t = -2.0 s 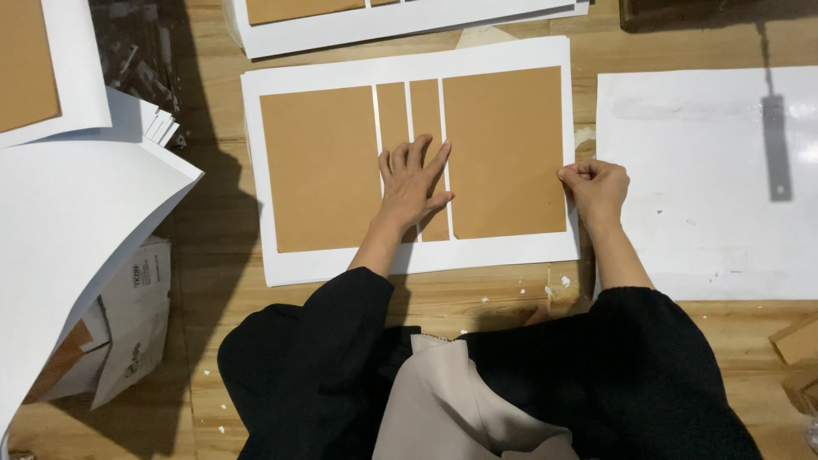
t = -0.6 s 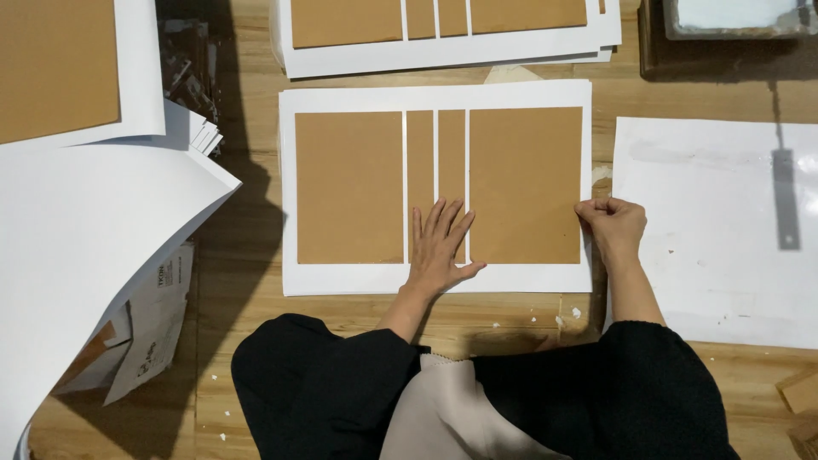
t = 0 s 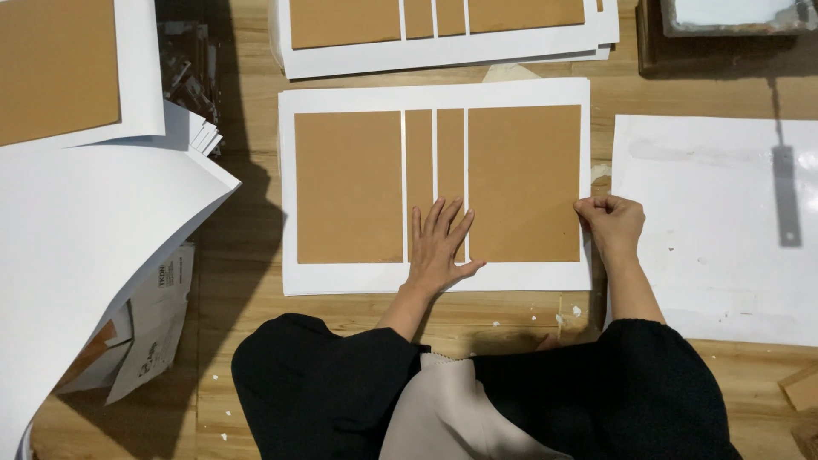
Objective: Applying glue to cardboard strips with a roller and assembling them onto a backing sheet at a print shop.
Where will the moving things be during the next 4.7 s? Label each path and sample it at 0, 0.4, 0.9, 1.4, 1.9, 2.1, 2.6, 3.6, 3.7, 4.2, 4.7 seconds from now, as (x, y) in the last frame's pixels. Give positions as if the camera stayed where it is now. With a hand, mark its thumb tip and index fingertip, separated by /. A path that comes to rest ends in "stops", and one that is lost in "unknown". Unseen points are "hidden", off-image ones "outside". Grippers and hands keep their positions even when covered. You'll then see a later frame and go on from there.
left hand: (484, 263)/(473, 213) (484, 264)/(473, 213) (482, 263)/(473, 213) (446, 238)/(438, 196) (376, 207)/(368, 176) (376, 207)/(369, 177) (375, 207)/(369, 176) (398, 152)/(390, 117) (407, 150)/(396, 116) (456, 149)/(456, 116) (466, 151)/(468, 132)
right hand: (576, 208)/(583, 209) (577, 208)/(582, 208) (574, 208)/(581, 208) (590, 210)/(599, 198) (469, 209)/(478, 173) (468, 212)/(478, 176) (469, 213)/(484, 175) (464, 151)/(490, 114) (468, 146)/(490, 113) (479, 131)/(495, 103) (577, 161)/(585, 149)

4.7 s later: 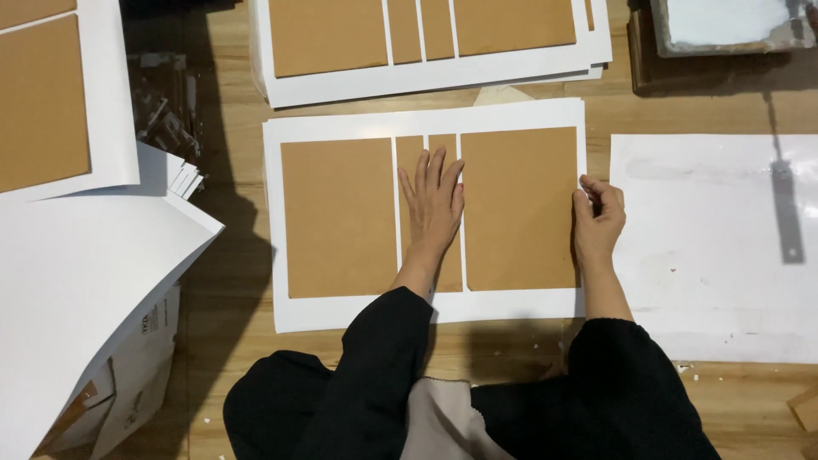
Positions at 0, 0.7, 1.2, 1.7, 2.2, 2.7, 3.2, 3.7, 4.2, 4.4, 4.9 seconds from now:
blue-backed cover sheet with cardboard panels: (422, 32) (422, 32) (422, 32) (422, 32) (422, 32) (422, 32) (422, 32) (422, 32) outside stops
left hand: (459, 184)/(460, 164) (459, 182)/(464, 163) (459, 182)/(464, 162) (430, 184)/(423, 149) (377, 212)/(357, 178) (393, 226)/(373, 191) (358, 267)/(335, 229) (301, 268)/(296, 278) (334, 102)/(340, 96) (332, 88)/(335, 85) (327, 87)/(335, 78)
right hand: (574, 192)/(582, 181) (574, 192)/(579, 176) (575, 191)/(582, 175) (545, 199)/(581, 162) (455, 219)/(483, 179) (397, 251)/(416, 204) (484, 223)/(485, 195) (659, 229)/(678, 222) (539, 76)/(540, 68) (537, 74)/(540, 58) (548, 59)/(544, 57)

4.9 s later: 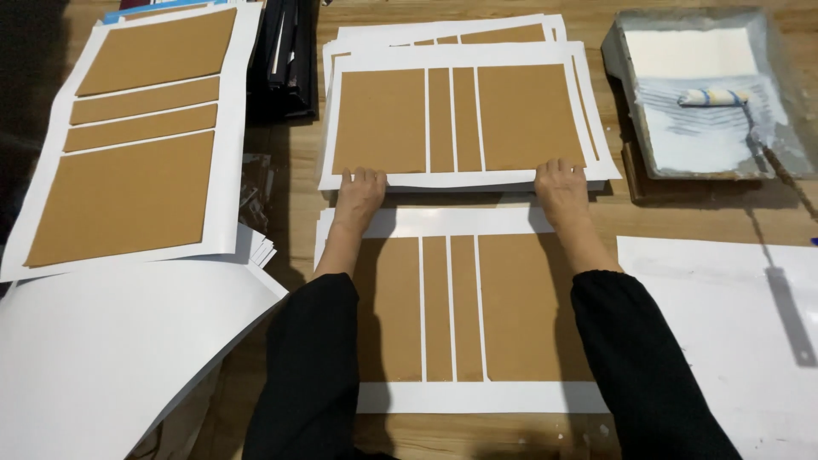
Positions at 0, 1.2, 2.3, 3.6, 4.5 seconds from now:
blue-backed cover sheet with cardboard panels: (454, 119) (439, 295) stops
gray cloth rag: outside outside (453, 322) (584, 272) (554, 219)
left hand: (365, 188)/(373, 182) (249, 414)/(260, 433) (387, 329)/(385, 297) (359, 278)/(350, 214) (328, 214)/(329, 213)
right hand: (550, 177)/(547, 176) outside (450, 315)/(445, 313) (584, 253)/(598, 242) (561, 205)/(559, 204)

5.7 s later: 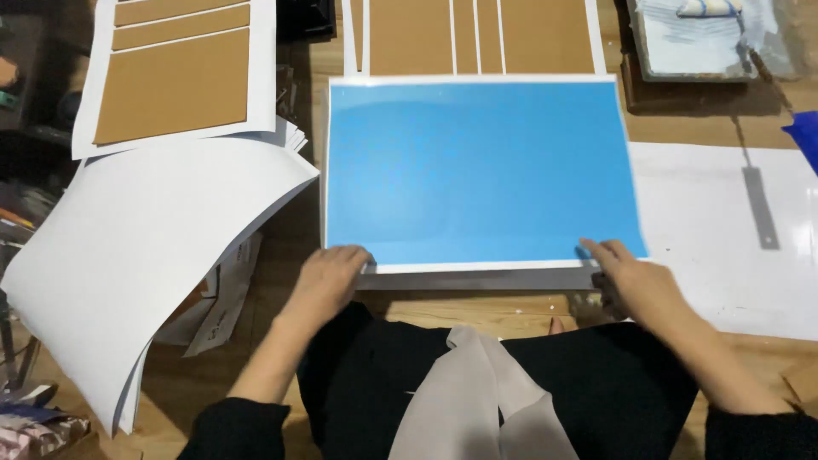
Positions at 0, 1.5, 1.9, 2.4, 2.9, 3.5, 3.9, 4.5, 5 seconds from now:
blue-backed cover sheet with cardboard panels: (479, 172) (470, 199) stops
gray cloth rag: (607, 291) (322, 151) (544, 146) (537, 130) (398, 252) (366, 243) (409, 258) (388, 256) (558, 236)
left hand: (350, 270)/(363, 260) (384, 223)/(373, 196) (388, 215)/(374, 188) (386, 215)/(372, 187) (381, 218)/(380, 189) (360, 174)/(360, 180) (386, 196)/(367, 186) (375, 243)/(382, 188) (492, 222)/(486, 191)
right hand: (602, 283)/(586, 239) (323, 177)/(325, 143) (518, 170)/(549, 137) (514, 156)/(528, 138) (375, 287)/(383, 249) (341, 283)/(354, 242) (386, 298)/(399, 256) (374, 299)/(382, 261) (523, 238)/(559, 233)

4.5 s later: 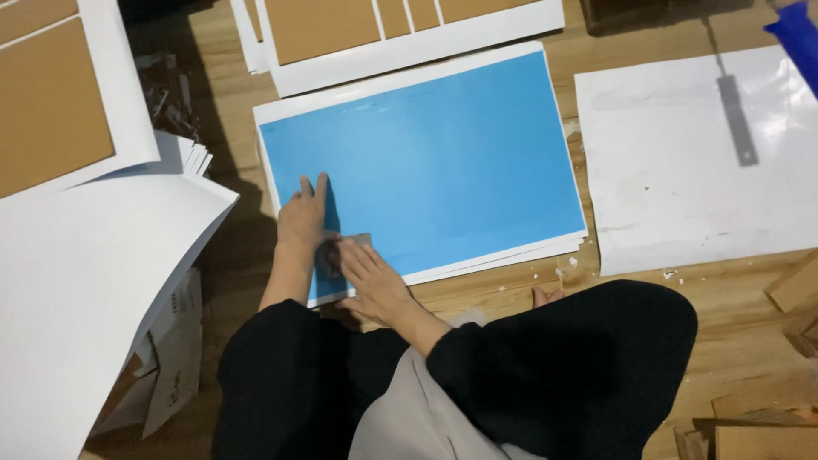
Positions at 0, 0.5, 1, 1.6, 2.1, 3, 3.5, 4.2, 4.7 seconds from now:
blue-backed cover sheet with cardboard panels: (422, 175) (422, 175) (422, 175) (422, 175) (422, 175) (422, 175) (422, 175) (449, 160) (453, 173)
gray cloth rag: (345, 256) (533, 194) (482, 149) (443, 148) (394, 121) (418, 251) (416, 224) (694, 230) (694, 230)
left hand: (329, 240)/(322, 175) (456, 192)/(442, 156) (412, 188)/(394, 159) (399, 192)/(390, 161) (391, 193)/(387, 160) (380, 196)/(373, 163) (376, 195)/(373, 169) (408, 284)/(404, 235) (431, 269)/(429, 256)
right hand: (341, 306)/(341, 261) (494, 202)/(535, 186) (458, 177)/(478, 137) (444, 133)/(443, 136) (404, 111)/(396, 110) (415, 241)/(412, 247) (421, 221)/(409, 216) (611, 195)/(615, 199) (614, 228)/(617, 233)

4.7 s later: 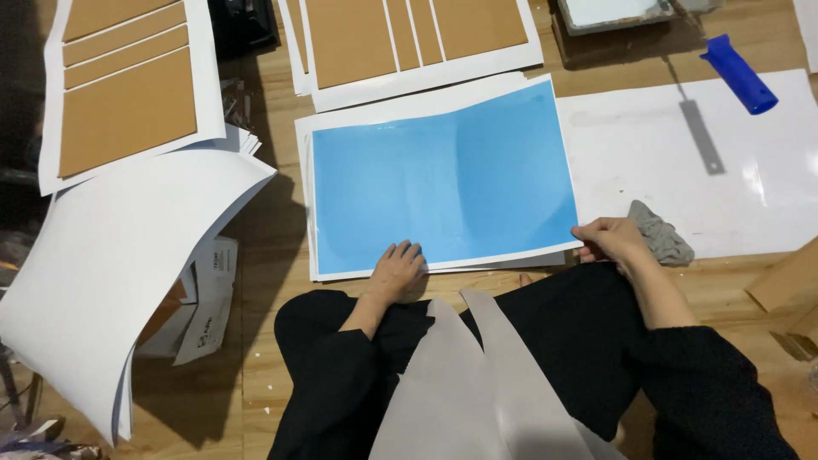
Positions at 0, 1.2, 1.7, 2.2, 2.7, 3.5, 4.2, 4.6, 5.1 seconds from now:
blue-backed cover sheet with cardboard panels: hidden (363, 154) (363, 154) (363, 154) (363, 154) (431, 196) (440, 187) (440, 55) (428, 179)
blue-backed cover sheet with cardboard panels: (441, 185) (446, 161) (420, 233) (425, 228) (434, 152) (402, 24) stops
gray cloth rag: (661, 236) (661, 236) (661, 236) (661, 236) (661, 236) (661, 236) (661, 236) (661, 236) (641, 251)
left hand: (421, 271)/(419, 257) (363, 116)/(369, 123) (352, 219)/(338, 205) (309, 272)/(305, 269) (300, 185)/(299, 185) (349, 168)/(340, 130) (338, 151)/(338, 141) (252, 108)/(251, 95) (367, 276)/(358, 242)
right hand: (576, 232)/(582, 238) (654, 125)/(663, 116) (533, 199)/(542, 206) (549, 242)/(552, 237) (589, 148)/(583, 132) (542, 132)/(558, 129) (580, 109)/(580, 99) (671, 13)/outside (635, 280)/(643, 253)

